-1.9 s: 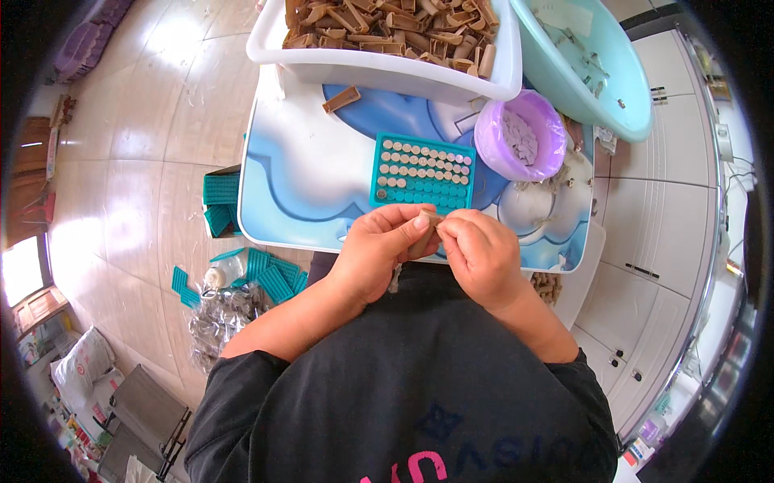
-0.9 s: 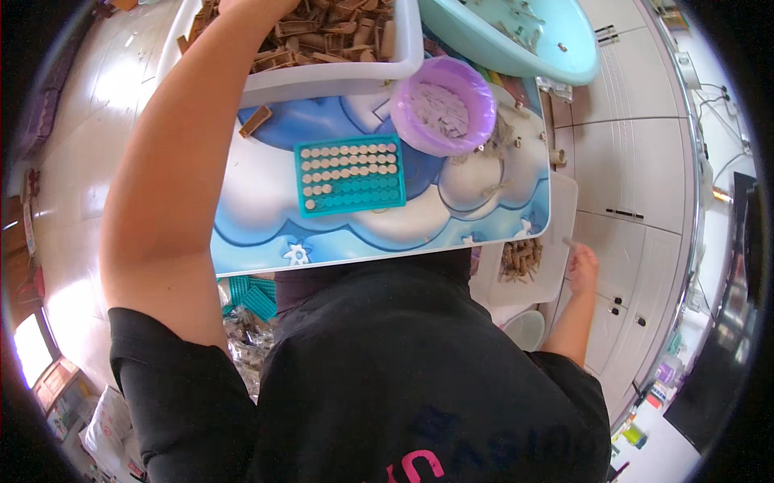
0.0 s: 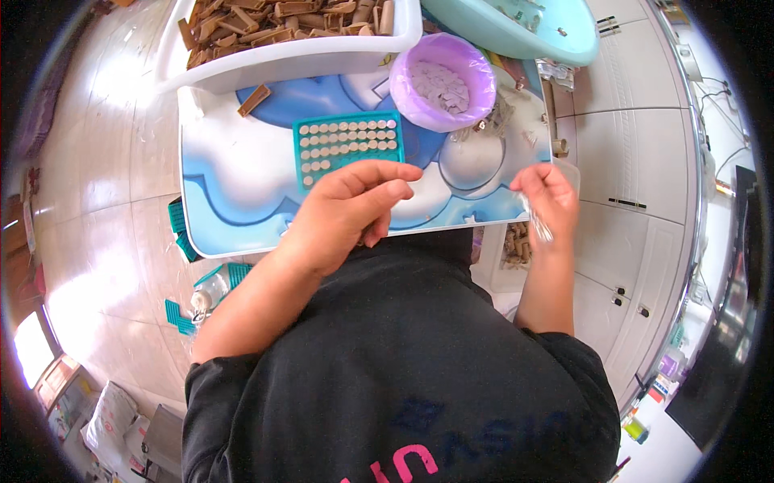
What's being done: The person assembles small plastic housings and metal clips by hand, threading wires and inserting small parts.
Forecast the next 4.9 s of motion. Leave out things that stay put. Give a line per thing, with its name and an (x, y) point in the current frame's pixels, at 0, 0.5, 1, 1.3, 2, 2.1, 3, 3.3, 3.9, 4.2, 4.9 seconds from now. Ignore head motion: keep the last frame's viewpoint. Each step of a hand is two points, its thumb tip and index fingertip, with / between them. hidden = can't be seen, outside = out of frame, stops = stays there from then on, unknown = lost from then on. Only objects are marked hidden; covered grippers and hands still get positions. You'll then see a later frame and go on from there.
brown housing base half: hidden hidden (365, 193) (358, 218) (354, 207) (359, 217) (361, 209) (361, 210) (337, 183) (336, 182) (328, 184)
bundled wire with metal clip: (538, 222) (469, 236) (377, 254) (364, 256) (338, 269) (338, 271) (333, 272) (330, 270) (334, 246) (338, 239) (349, 225)
left hand: (401, 185)/(414, 177) (369, 182)/(381, 181) (367, 193)/(376, 190) (381, 227)/(381, 216) (337, 175)/(355, 162) (342, 184)/(365, 173) (345, 189)/(368, 172) (344, 189)/(366, 172) (326, 186)/(324, 156) (326, 186)/(319, 157) (315, 175)/(324, 156)
right hand: (528, 169)/(521, 176) (384, 218)/(387, 172) (384, 220)/(385, 196) (389, 214)/(385, 205) (374, 191)/(378, 190) (373, 190)/(378, 188) (370, 185)/(375, 184) (368, 184)/(373, 182) (336, 223)/(353, 162) (336, 213)/(350, 161) (352, 214)/(343, 205)

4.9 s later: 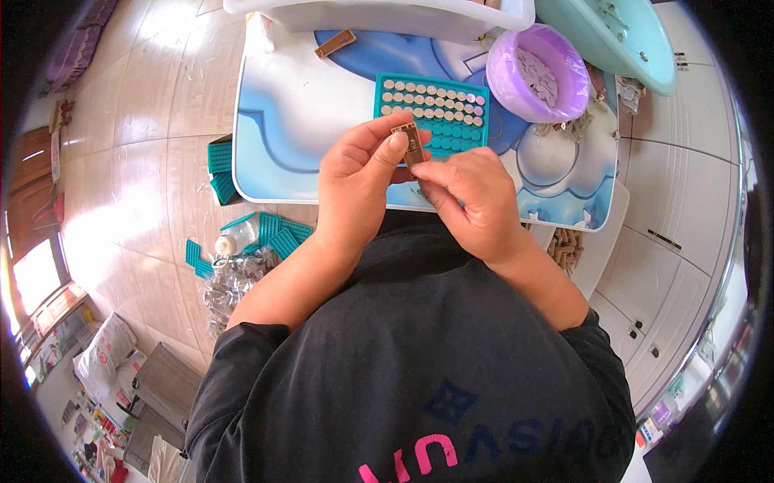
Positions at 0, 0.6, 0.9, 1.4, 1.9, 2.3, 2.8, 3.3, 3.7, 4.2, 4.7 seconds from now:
brown housing base half: (409, 145) (377, 158) (377, 152) (377, 152) (378, 154) (376, 151) (377, 152) (372, 161) (367, 157) (366, 147) (404, 160)
bundled wire with metal clip: (422, 193) (384, 211) (386, 202) (384, 204) (385, 205) (385, 203) (385, 205) (379, 205) (386, 203) (382, 195) (414, 218)
brown housing cover half: hidden hidden hidden hidden hidden hidden hidden hidden hidden (400, 5) (432, 153)
silver button battery: (407, 124) (407, 124) (391, 135) (378, 138) (377, 139) (377, 140) hidden hidden hidden hidden hidden
silver button battery: (397, 111) (397, 111) (397, 111) (392, 125) (368, 132) (371, 134) hidden hidden hidden hidden hidden
silver button battery: (386, 110) (386, 110) (386, 110) (386, 110) (386, 110) (386, 110) (369, 131) hidden hidden hidden hidden
left hand: (399, 132)/(408, 115) (363, 137)/(379, 127) (357, 133)/(375, 123) (362, 132)/(377, 124) (362, 136)/(378, 125) (361, 133)/(374, 124) (363, 132)/(376, 124) (362, 139)/(372, 133) (357, 132)/(371, 129) (351, 123)/(370, 118) (393, 131)/(414, 134)
right hand: (427, 182)/(424, 170) (419, 126)/(419, 121) (400, 141)/(409, 133) (408, 127)/(408, 118) (386, 138)/(390, 130) (406, 126)/(399, 115) (383, 136)/(393, 127) (379, 138)/(382, 133) outside (418, 10)/outside (444, 184)/(433, 142)

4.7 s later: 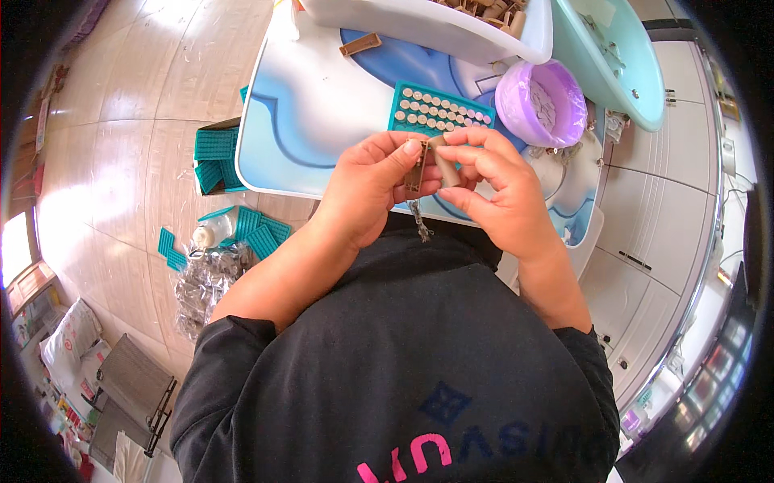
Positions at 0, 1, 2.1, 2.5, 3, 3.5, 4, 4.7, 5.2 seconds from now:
brown housing base half: (416, 167) (436, 165) (463, 178) (468, 191) (448, 187) (447, 190) (452, 193) (451, 195) (466, 207)
bundled wire with metal clip: (420, 222) (417, 221) (424, 221) (433, 230) (443, 234) (446, 246) (445, 248) (442, 248) (433, 254)
brown housing cover half: (444, 163) (440, 163) (466, 175) (468, 187) (450, 187) (450, 190) (454, 193) (454, 195) (467, 207)
small thin plastic tab: hidden hidden hidden hidden (485, 173) (469, 181) (470, 181) (469, 185) hidden
left hand: (410, 138)/(427, 143) (449, 178)/(444, 139) (450, 174)/(460, 156) (463, 181)/(473, 164) (440, 156)/(460, 157) (444, 160)/(466, 167) (447, 162)/(469, 168) (443, 162)/(462, 171) (466, 170)/(478, 190)
right hand: (451, 193)/(447, 153) (434, 201)/(456, 135) (562, 104)/(560, 95) (531, 90)/(533, 84) (499, 172)/(502, 168) (479, 183)/(488, 180) (477, 184)/(485, 180) (474, 186)/(481, 182) (484, 206)/(491, 176)

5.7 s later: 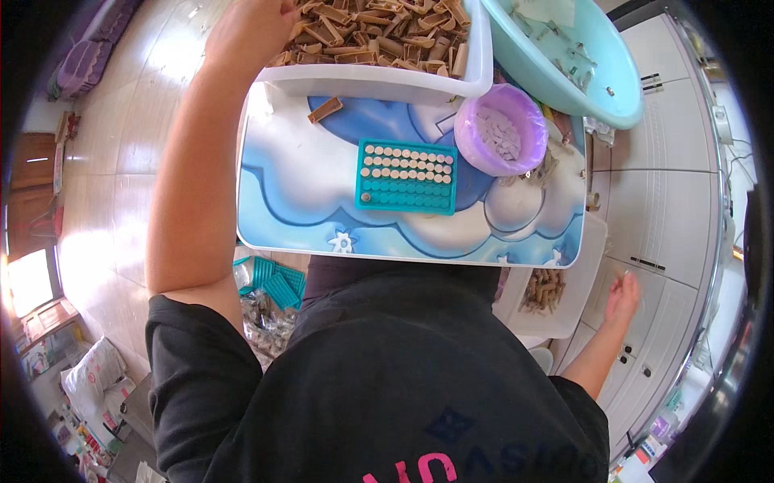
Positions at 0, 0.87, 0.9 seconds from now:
left hand: (288, 12)/(281, 4) outside (341, 2)/outside
right hand: (627, 276)/(626, 272) (561, 297)/(565, 296) (562, 297)/(566, 296)

